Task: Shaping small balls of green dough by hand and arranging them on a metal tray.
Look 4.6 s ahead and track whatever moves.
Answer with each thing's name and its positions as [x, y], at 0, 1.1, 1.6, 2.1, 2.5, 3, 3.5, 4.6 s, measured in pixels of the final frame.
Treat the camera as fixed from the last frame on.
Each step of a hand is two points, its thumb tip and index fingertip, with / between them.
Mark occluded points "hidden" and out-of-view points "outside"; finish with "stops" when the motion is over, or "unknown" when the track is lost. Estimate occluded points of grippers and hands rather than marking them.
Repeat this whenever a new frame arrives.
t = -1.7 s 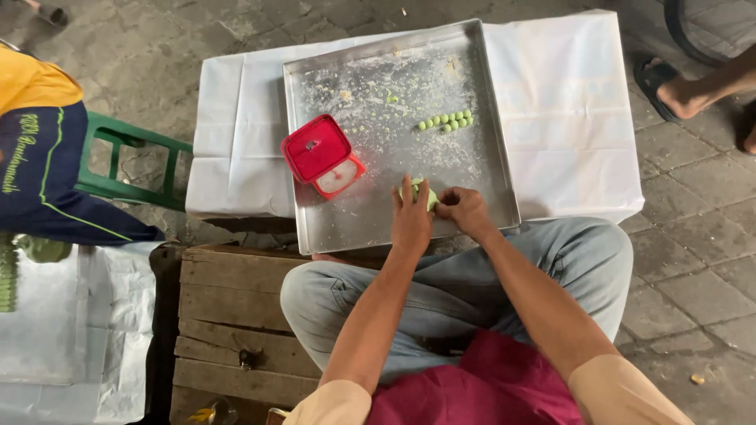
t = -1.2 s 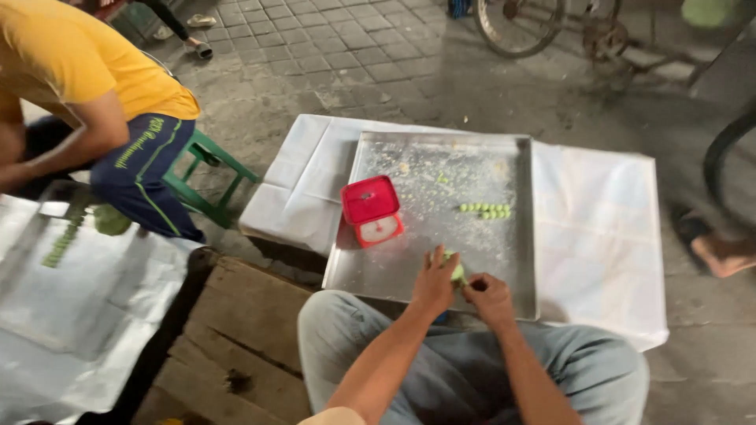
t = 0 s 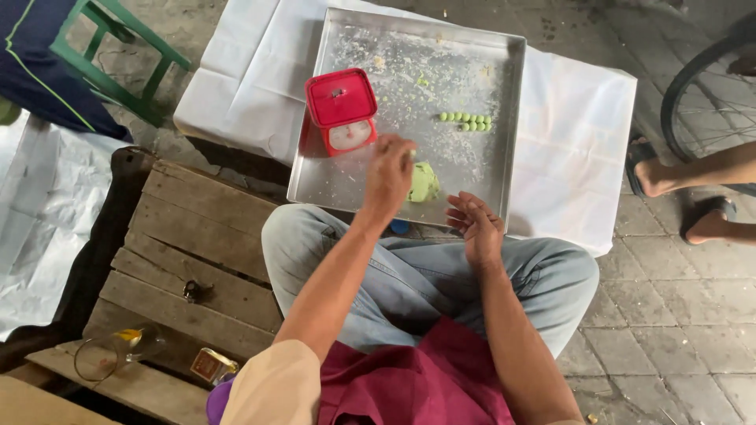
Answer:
small green dough ball: [412, 152] hidden [444, 199] [439, 193] [435, 188] hidden hidden hidden
left hand: [409, 156]/[416, 148] [438, 204]/[442, 199] [440, 198]/[443, 193] [407, 170]/[410, 162] [431, 181]/[431, 174] [453, 206]/[443, 194] [465, 214]/[467, 214] [425, 162]/[469, 142]
right hand: [469, 205]/[461, 195] [443, 203]/[445, 197] [448, 205]/[451, 201] [440, 192]/[443, 187] [438, 195]/[441, 184] [440, 215]/[445, 205] [476, 200]/[475, 173] [406, 221]/[430, 155]

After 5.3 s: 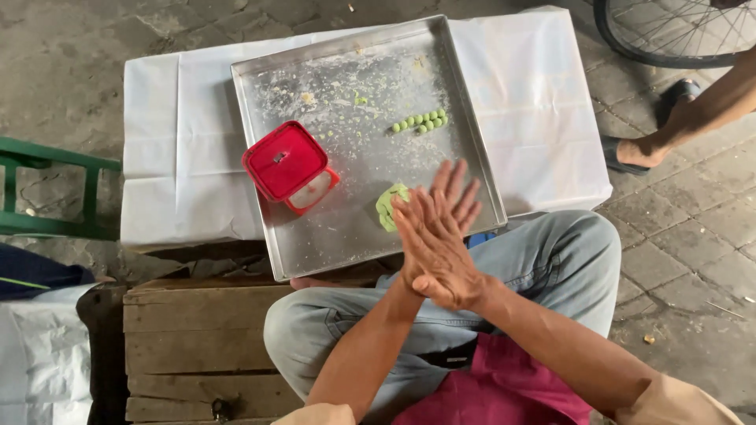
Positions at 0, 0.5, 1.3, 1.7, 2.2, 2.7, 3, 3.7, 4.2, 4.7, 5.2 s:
small green dough ball: hidden hidden hidden hidden hidden [441, 224] [427, 214] [442, 192] [416, 134] stops
left hand: [407, 200]/[432, 162] [409, 178]/[459, 171] [416, 270]/[395, 197] [413, 185]/[443, 161] [431, 189]/[461, 174] [420, 190]/[455, 180] [398, 183]/[441, 170] [440, 191]/[438, 185] [420, 138]/[416, 129] stops
right hand: [426, 250]/[416, 181] [432, 224]/[426, 159] [425, 219]/[424, 147] [422, 241]/[410, 172] [417, 245]/[410, 180] [440, 202]/[429, 144] [428, 225]/[428, 202] [451, 194]/[451, 167] [474, 160]/[482, 138] stops

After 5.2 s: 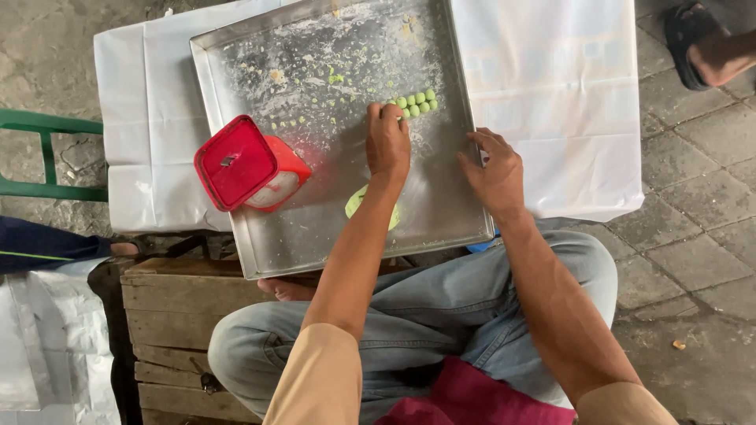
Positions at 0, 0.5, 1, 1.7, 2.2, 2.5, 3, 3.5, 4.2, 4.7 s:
small green dough ball: hidden hidden hidden hidden hidden hidden [411, 216] [393, 231] [397, 228] [390, 229]
left hand: [405, 124]/[399, 117] [394, 131]/[387, 122] [363, 236]/[339, 204] [382, 238]/[374, 202] [371, 239]/[378, 205] [367, 244]/[378, 208] [380, 231]/[370, 195] [388, 235]/[388, 225] [357, 221]/[356, 216] [388, 236]/[386, 222]
right hand: [461, 153]/[470, 135] [460, 162]/[468, 142] [465, 194]/[470, 176] [392, 220]/[405, 196] [383, 211]/[391, 198] [394, 208]/[395, 200] [412, 225]/[414, 212] [391, 241]/[397, 221] [395, 237]/[398, 226] [393, 233]/[402, 224]

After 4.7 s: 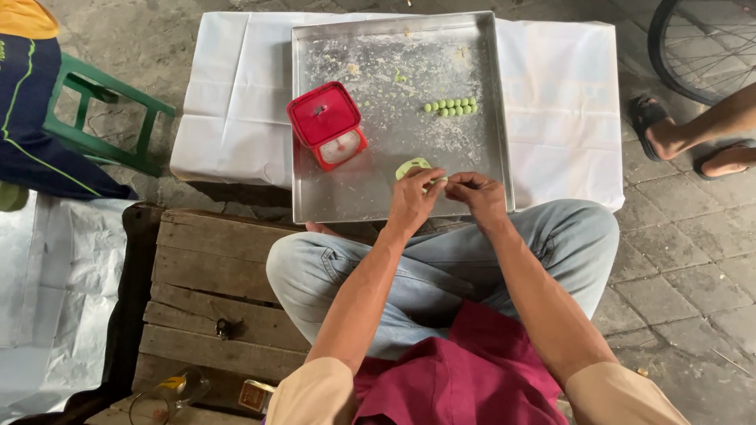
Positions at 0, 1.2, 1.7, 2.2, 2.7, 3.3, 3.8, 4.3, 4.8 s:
small green dough ball: [443, 179] [327, 128] [387, 158] [441, 186] [441, 184] hidden hidden hidden hidden
left hand: [443, 181]/[441, 171] [339, 127]/[331, 125] [412, 165]/[409, 161] [440, 182]/[438, 183] [439, 184]/[433, 178] [466, 203]/[470, 199] [452, 169]/[475, 174] [441, 164]/[479, 151] [416, 176]/[451, 148]
right hand: [444, 184]/[450, 180] [426, 181]/[425, 176] [441, 192]/[446, 177] [442, 191]/[444, 179] [434, 194]/[437, 183] [466, 171]/[452, 155] [439, 186]/[449, 129] [442, 183]/[460, 117] [407, 199]/[422, 135]

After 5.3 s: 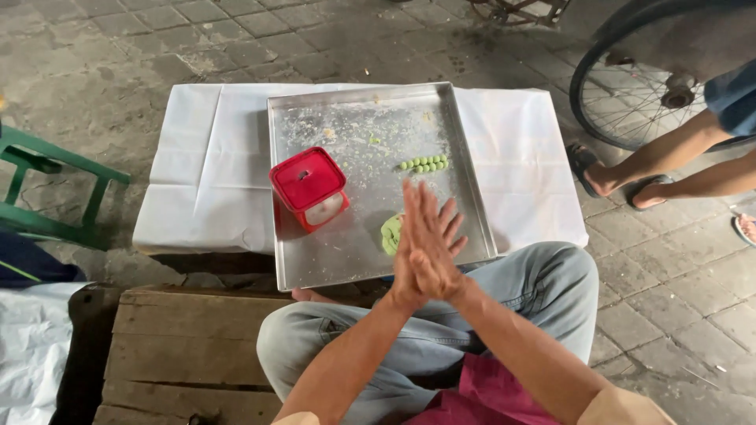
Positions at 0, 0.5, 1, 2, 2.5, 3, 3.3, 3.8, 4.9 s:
small green dough ball: hidden hidden hidden hidden [415, 231] [410, 206] [407, 193] [404, 174] [409, 171]
left hand: [413, 216]/[452, 205] [407, 212]/[439, 200] [391, 209]/[423, 182] [399, 268]/[387, 202] [400, 210]/[427, 202] [430, 215]/[435, 211] [431, 222]/[429, 221] [405, 181]/[402, 172] [408, 180]/[406, 172]
right hand: [441, 241]/[437, 194] [419, 245]/[425, 183] [414, 242]/[422, 180] [398, 248]/[400, 185] [430, 217]/[431, 192] [431, 227]/[428, 215] [444, 227]/[441, 208] [475, 191]/[473, 189] [470, 193]/[468, 195]

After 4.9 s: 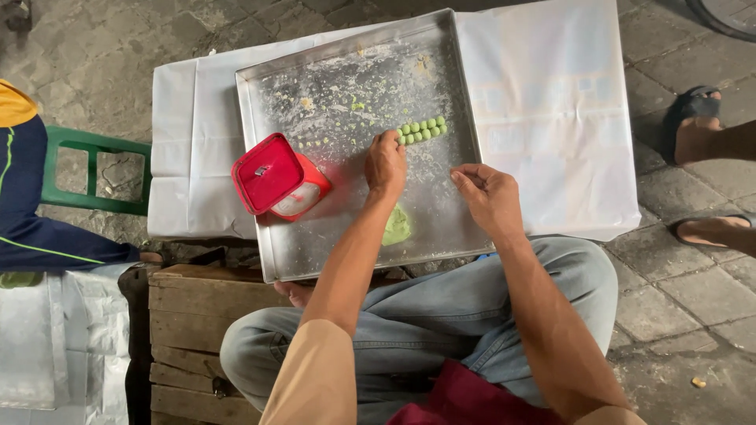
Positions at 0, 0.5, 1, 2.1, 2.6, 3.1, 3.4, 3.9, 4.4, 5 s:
small green dough piece: hidden hidden hidden [398, 201] [394, 212] [401, 197] [383, 207] [332, 194] [277, 180] [275, 184]
left hand: [402, 150]/[398, 142] [386, 241]/[366, 206] [393, 238]/[390, 204] [394, 207]/[393, 197] [391, 215]/[389, 212] [386, 220]/[382, 220] [389, 210]/[383, 201] [334, 192]/[334, 187] [277, 181]/[272, 174] [276, 189]/[268, 188]
right hand: [456, 178]/[457, 178] [404, 225]/[408, 206] [397, 226]/[402, 208] [404, 205]/[405, 195] [394, 213]/[395, 203] [398, 202]/[407, 191] [385, 210]/[385, 199] [362, 217]/[373, 201] [363, 234]/[374, 198] [402, 204]/[409, 207]

